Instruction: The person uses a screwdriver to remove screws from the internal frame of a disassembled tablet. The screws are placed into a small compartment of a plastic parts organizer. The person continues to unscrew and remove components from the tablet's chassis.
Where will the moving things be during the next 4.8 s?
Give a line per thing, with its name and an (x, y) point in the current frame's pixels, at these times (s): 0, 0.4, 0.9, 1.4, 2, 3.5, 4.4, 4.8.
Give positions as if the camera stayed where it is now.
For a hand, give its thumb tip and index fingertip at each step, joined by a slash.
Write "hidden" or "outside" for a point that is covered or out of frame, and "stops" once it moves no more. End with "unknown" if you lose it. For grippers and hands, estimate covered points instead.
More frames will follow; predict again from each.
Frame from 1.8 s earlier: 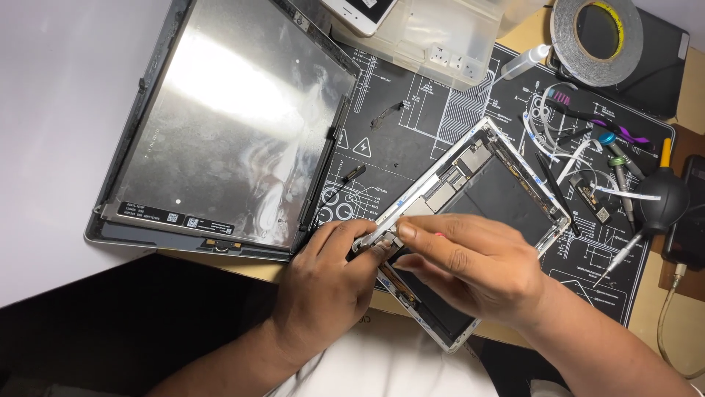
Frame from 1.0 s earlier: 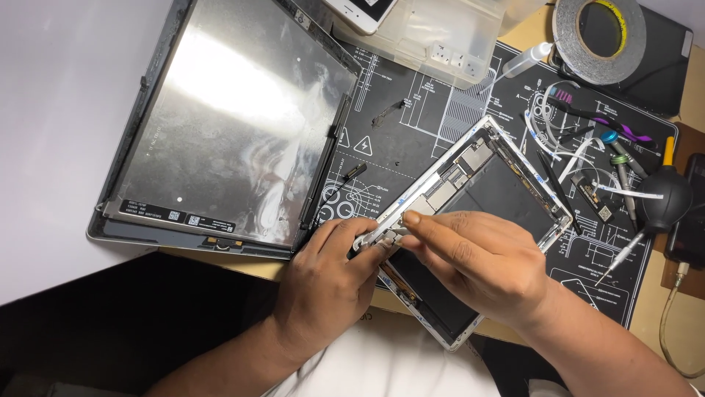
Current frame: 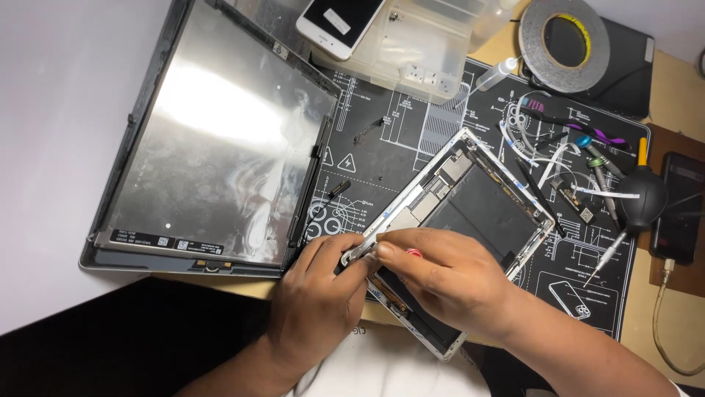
silver screwdriver with red cap: (399, 250) (555, 80) (486, 63) (510, 59) (550, 96) (500, 76) (506, 76) (502, 133)
left hand: (364, 259)/(369, 258) (376, 265)/(390, 240) (385, 264)/(386, 243) (390, 263)/(389, 240) (394, 260)/(391, 235) (394, 266)/(389, 240) (393, 263)/(389, 235) (394, 261)/(385, 219)
right hand: (400, 266)/(384, 249) (531, 78)/(530, 83) (474, 63)/(471, 62) (497, 60)/(495, 56) (520, 99)/(523, 96) (481, 77)/(480, 74) (486, 79)/(486, 74) (480, 138)/(480, 128)

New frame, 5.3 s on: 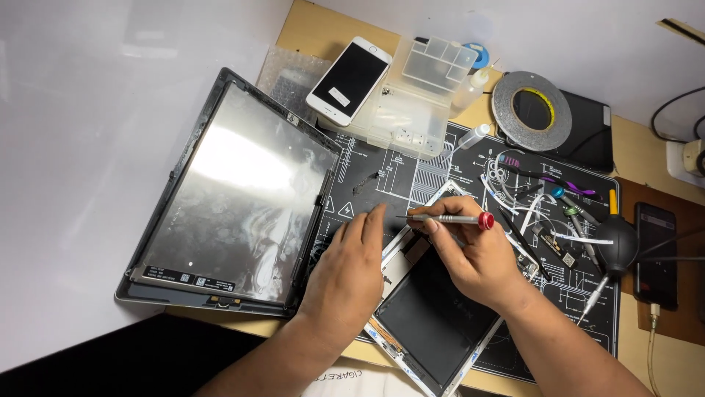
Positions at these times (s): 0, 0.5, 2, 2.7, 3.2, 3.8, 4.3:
silver screwdriver with red cap: (449, 218) (423, 230) (419, 233) (429, 234) stops
left hand: (360, 252)/(379, 205) (356, 242)/(362, 204) (363, 243)/(366, 202) (372, 238)/(376, 200) stops
right hand: (433, 225)/(431, 215) (410, 238)/(401, 228) (404, 241)/(397, 233) (415, 242)/(403, 234) stops

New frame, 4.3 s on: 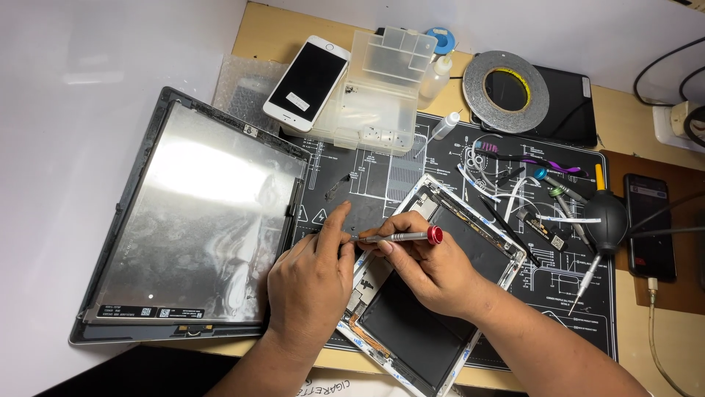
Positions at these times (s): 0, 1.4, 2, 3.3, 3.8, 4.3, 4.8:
silver screwdriver with red cap: (402, 237) (540, 318) (537, 303) (543, 310) (475, 307) (465, 300) (458, 299)
left hand: (347, 243)/(344, 205) (347, 244)/(350, 221) (346, 245)/(349, 222) (351, 249)/(353, 223) (387, 273)/(389, 245) (385, 274)/(390, 247) (383, 269)/(391, 246)
right hand: (387, 246)/(373, 236) (529, 310)/(534, 294) (524, 293)/(529, 275) (530, 300)/(542, 278) (445, 307)/(439, 294) (437, 301)/(430, 287) (430, 299)/(423, 284)

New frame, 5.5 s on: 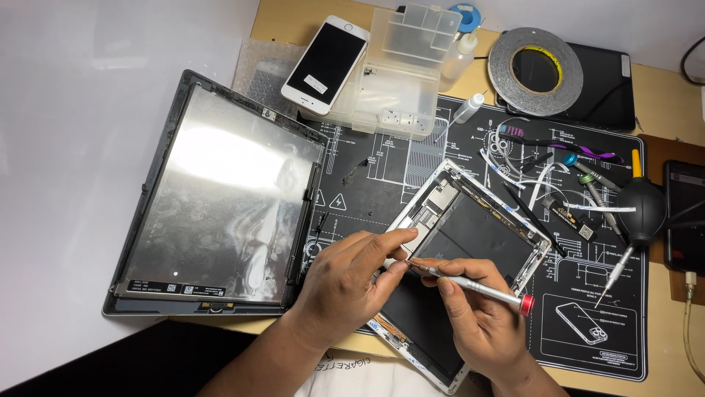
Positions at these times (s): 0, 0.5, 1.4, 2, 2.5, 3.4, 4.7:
silver screwdriver with red cap: (476, 287) (498, 283) (581, 254) (576, 259) (570, 264) stops
black tweezers: (536, 221) (536, 221) (536, 221) (541, 205) (596, 354) (466, 283) (434, 309)
left hand: (402, 258)/(412, 233) (370, 233)/(363, 211) (389, 247)/(394, 234) (377, 238)/(384, 223) (374, 239)/(382, 225) (376, 240)/(383, 227) (366, 234)/(377, 228)
right hand: (446, 286)/(442, 271) (466, 279)/(463, 267) (585, 273)/(586, 249) (546, 209)/(551, 209) (553, 338)/(547, 315) (453, 277)/(454, 276) (431, 323)/(426, 306)

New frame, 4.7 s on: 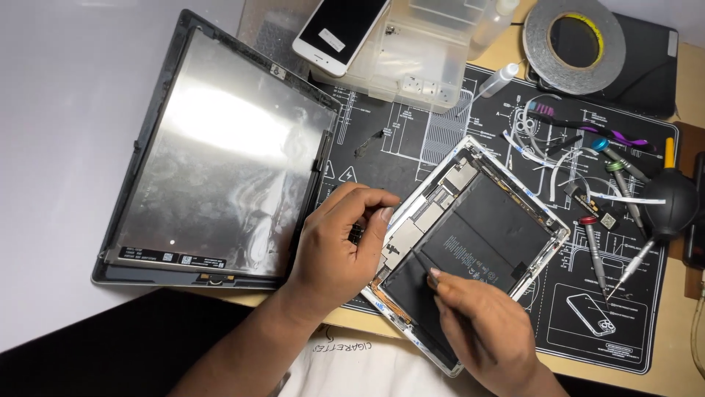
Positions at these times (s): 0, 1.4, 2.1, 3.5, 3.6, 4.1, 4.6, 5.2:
silver screwdriver with red cap: (596, 256) (596, 256) (599, 253) (458, 292) (455, 291) (450, 293) (432, 291) (401, 279)
black tweezers: (449, 294) (429, 326) hidden (561, 218) stops
left hand: (381, 210)/(395, 204) (370, 277)/(383, 269) (378, 271)/(387, 260) (404, 298)/(388, 227) (405, 298)/(387, 224) (404, 297)/(386, 224) (398, 295)/(387, 224) (409, 298)/(385, 222)
right hand: (442, 307)/(439, 290) (424, 328)/(419, 313) (569, 250)/(573, 224) (436, 296)/(437, 282) (434, 297)/(435, 282) (426, 296)/(428, 279) (415, 294)/(412, 274) (418, 302)/(413, 271)

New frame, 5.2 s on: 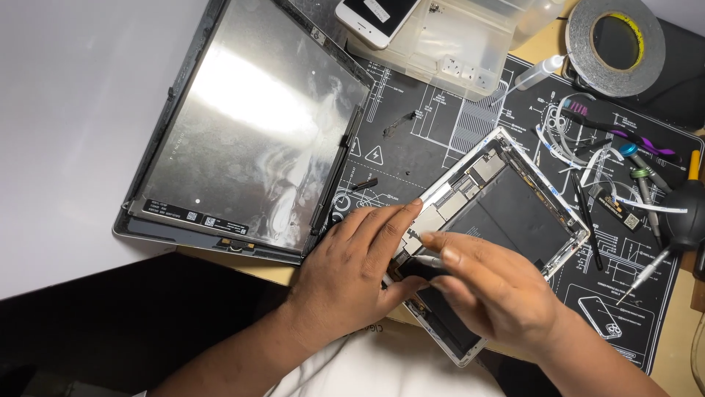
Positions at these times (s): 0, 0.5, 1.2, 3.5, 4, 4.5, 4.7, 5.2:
silver screwdriver with red cap: (432, 261) (436, 264) (430, 257) (602, 248) (640, 189) (568, 66) (548, 76) (556, 75)
open tablet chassis with battery: (481, 244) (481, 244) (481, 244) (490, 236) (498, 235) stops
left hand: (436, 281)/(417, 203) (371, 240)/(405, 194) (385, 243)/(406, 196) unknown
right hand: (446, 287)/(448, 254) (432, 274)/(448, 260) (441, 271)/(443, 254) (556, 239)/(559, 221) (666, 163)/(589, 159) (528, 71)/(530, 65) (512, 81)/(514, 80) (517, 78)/(519, 78)

